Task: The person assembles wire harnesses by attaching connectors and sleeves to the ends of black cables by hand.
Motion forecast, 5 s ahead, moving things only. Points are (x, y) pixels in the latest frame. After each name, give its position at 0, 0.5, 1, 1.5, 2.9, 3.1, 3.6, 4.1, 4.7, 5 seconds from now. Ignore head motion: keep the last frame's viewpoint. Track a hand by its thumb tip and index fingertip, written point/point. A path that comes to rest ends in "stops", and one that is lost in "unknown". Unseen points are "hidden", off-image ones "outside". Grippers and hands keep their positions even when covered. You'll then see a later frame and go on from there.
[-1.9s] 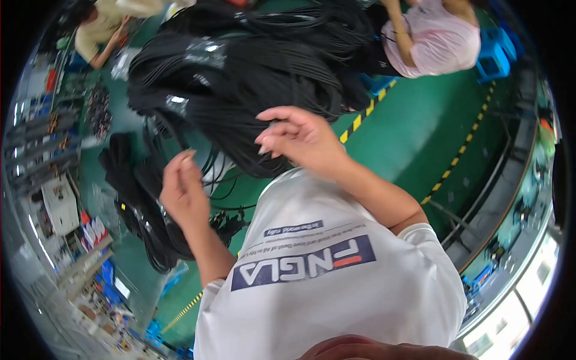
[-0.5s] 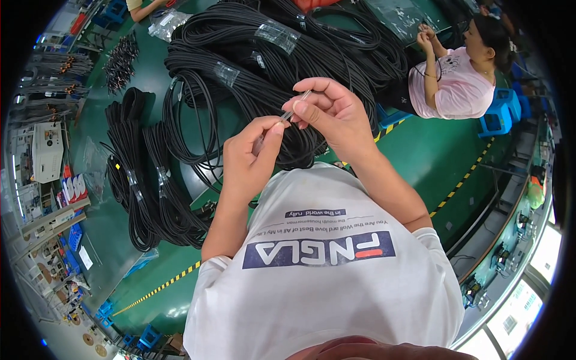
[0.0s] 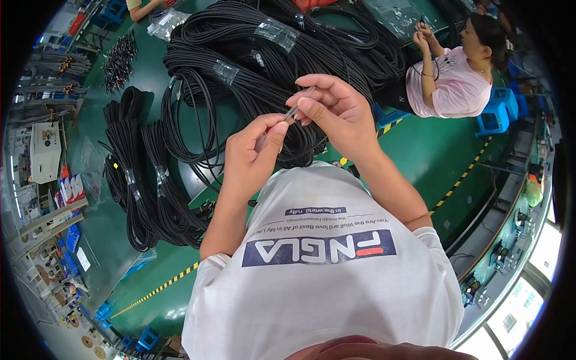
long black cable with stripped end: (263, 139) (265, 142) (285, 137) (296, 132) (288, 118) (293, 113) (298, 109) (306, 109) (287, 93) (252, 106)
clear plastic sleeve: (301, 102) (300, 105) (286, 126) (296, 108) (274, 73) (288, 60) (306, 60) (321, 65) hidden hidden
left hand: (283, 127)/(286, 123) (284, 128)/(285, 121) (290, 134)/(278, 98) (302, 136)/(303, 113) (298, 131)/(303, 132) (300, 125)/(304, 128) (302, 121)/(308, 124) (316, 118)/(318, 126) (276, 104)/(277, 88) (221, 98)/(233, 100)
right hand: (304, 103)/(298, 82) (306, 102)/(300, 86) (297, 122)/(283, 101) (304, 110)/(297, 85) (283, 92)/(274, 100) (282, 75)/(273, 80) (297, 84)/(283, 97) (310, 85)/(303, 104) (296, 100)/(288, 100) (265, 120)/(263, 111)

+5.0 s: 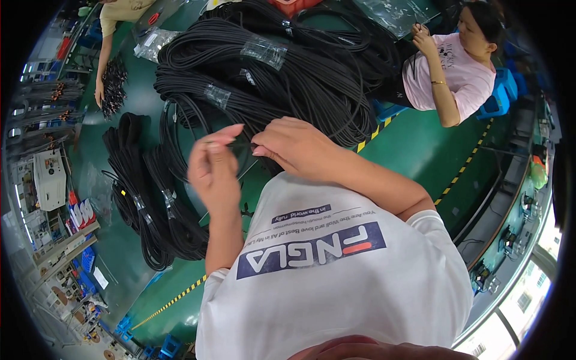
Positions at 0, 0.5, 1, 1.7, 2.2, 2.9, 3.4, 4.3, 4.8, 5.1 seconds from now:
long black cable with stripped end: (247, 142) (235, 127) (199, 157) (194, 139) (209, 133) (230, 137) (258, 136) (268, 141) (265, 143) (250, 149)
clear plastic sleeve: hidden hidden hidden (216, 160) (230, 138) (256, 101) (257, 100) (254, 92) (261, 97) (263, 112)
left hand: (215, 141)/(228, 139) (119, 175)/(127, 165) (147, 155)/(157, 146) (192, 140)/(214, 136) (211, 136)/(242, 131) (241, 135)/(261, 137) (269, 141)/(276, 143) (277, 147)/(285, 152) (277, 151)/(289, 157) (258, 147)/(284, 146)
right hand: (261, 154)/(259, 144) (312, 78)/(307, 72) (252, 165)/(241, 143) (244, 161)/(236, 153) (241, 158)/(242, 150) (261, 104)/(258, 103) (261, 92)/(252, 84) (258, 95)/(239, 93) (265, 101)/(244, 98) (264, 121)/(247, 115)

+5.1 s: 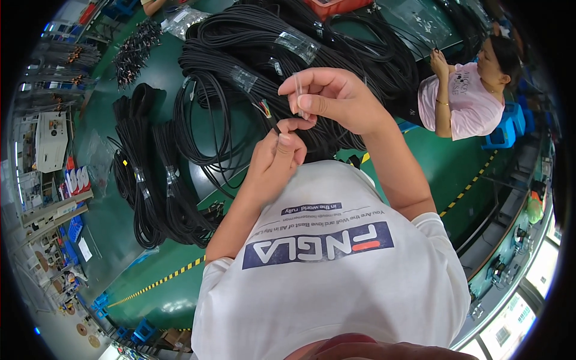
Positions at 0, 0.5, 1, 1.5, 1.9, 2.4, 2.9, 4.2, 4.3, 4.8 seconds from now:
long black cable with stripped end: (275, 129) (293, 134) (292, 127) (293, 127) (290, 125) (292, 124) (292, 126) (298, 132) (301, 131) (311, 127)
clear plastic sleeve: (300, 93) (303, 94) (307, 94) (301, 96) (300, 97) (301, 98) (301, 101) hidden hidden (317, 119)
left hand: (286, 126)/(307, 134) (294, 135)/(312, 151) (285, 124)/(300, 133) (287, 126)/(299, 138) (283, 122)/(295, 135) (286, 123)/(298, 135) (287, 126)/(298, 136) (300, 128)/(309, 115) (303, 127)/(313, 117) (312, 138)/(317, 146)
right hand: (300, 101)/(283, 93) (294, 119)/(291, 123) (303, 103)/(295, 93) (304, 98)/(290, 91) (301, 103)/(289, 94) (303, 99)/(293, 93) (303, 104)/(290, 96) (306, 125)/(300, 114) (307, 123)/(302, 111) (320, 113)/(314, 101)

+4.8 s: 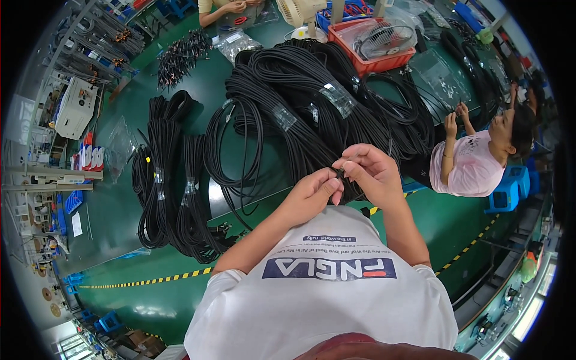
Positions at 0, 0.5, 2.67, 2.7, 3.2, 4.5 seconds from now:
long black cable with stripped end: (338, 174) (338, 173) (319, 167) (318, 167) (291, 154) (324, 171)
left hand: (337, 183)/(339, 191) (336, 179)/(340, 183) (314, 164)/(318, 151) (316, 165)/(321, 154) (227, 135)/(236, 136) (235, 37)/(227, 38)
right hand: (349, 163)/(346, 152) (343, 173)/(338, 168) (325, 180)/(322, 179) (322, 182)/(319, 181) (347, 163)/(347, 159) (341, 130)/(341, 127)

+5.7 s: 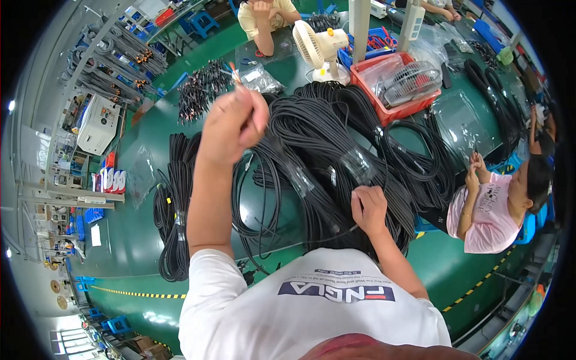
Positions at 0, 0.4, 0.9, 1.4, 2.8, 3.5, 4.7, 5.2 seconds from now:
long black cable with stripped end: (340, 235) (351, 235) (353, 267) (353, 267) (357, 265) (348, 262) (355, 249) (356, 243)
short black connector cable with copper band: (241, 88) (307, 223) (319, 253) (320, 266) (334, 232) (344, 241) (319, 268) (312, 234)
left hand: (237, 84)/(256, 126) (297, 196)/(306, 222) (314, 223)/(318, 248) (314, 233)/(319, 257) (346, 236)/(335, 227) (353, 242)/(343, 238) (335, 247)/(344, 255) (307, 201)/(324, 206)
right hand: (356, 194)/(357, 193) (365, 187)/(363, 182) (352, 207)/(348, 192) (330, 213)/(318, 207) (358, 230)/(367, 231) (363, 240)/(374, 243) (363, 226)/(362, 218) (318, 237)/(313, 228)

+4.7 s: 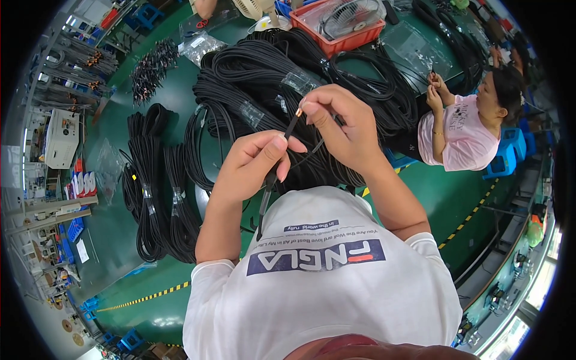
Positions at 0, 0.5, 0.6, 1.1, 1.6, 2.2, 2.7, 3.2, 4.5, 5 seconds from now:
long black cable with stripped end: (313, 151) (316, 153) (316, 153) (316, 153) (316, 153) (316, 153) (325, 156) (318, 152) (287, 167) (299, 152)
short black connector cable with copper band: (274, 169) (263, 145) (264, 147) (289, 120) (300, 120) (252, 132) (245, 134) (200, 143) (295, 77) (232, 165)
left hand: (283, 138)/(299, 152) (249, 107)/(269, 113) (256, 111)/(273, 115) (284, 127)/(294, 147) (295, 132)/(299, 151) (238, 116)/(253, 121) (231, 112)/(242, 125) (190, 124)/(194, 129) (236, 173)/(246, 177) (234, 153)/(239, 151)
right hand: (308, 110)/(305, 104) (269, 146)/(266, 143) (266, 143)/(263, 142) (292, 83)/(283, 90) (312, 53)/(301, 57) (295, 116)/(285, 124) (261, 155)/(258, 163) (268, 151)/(264, 162) (297, 56)/(292, 62) (231, 129)/(233, 145)

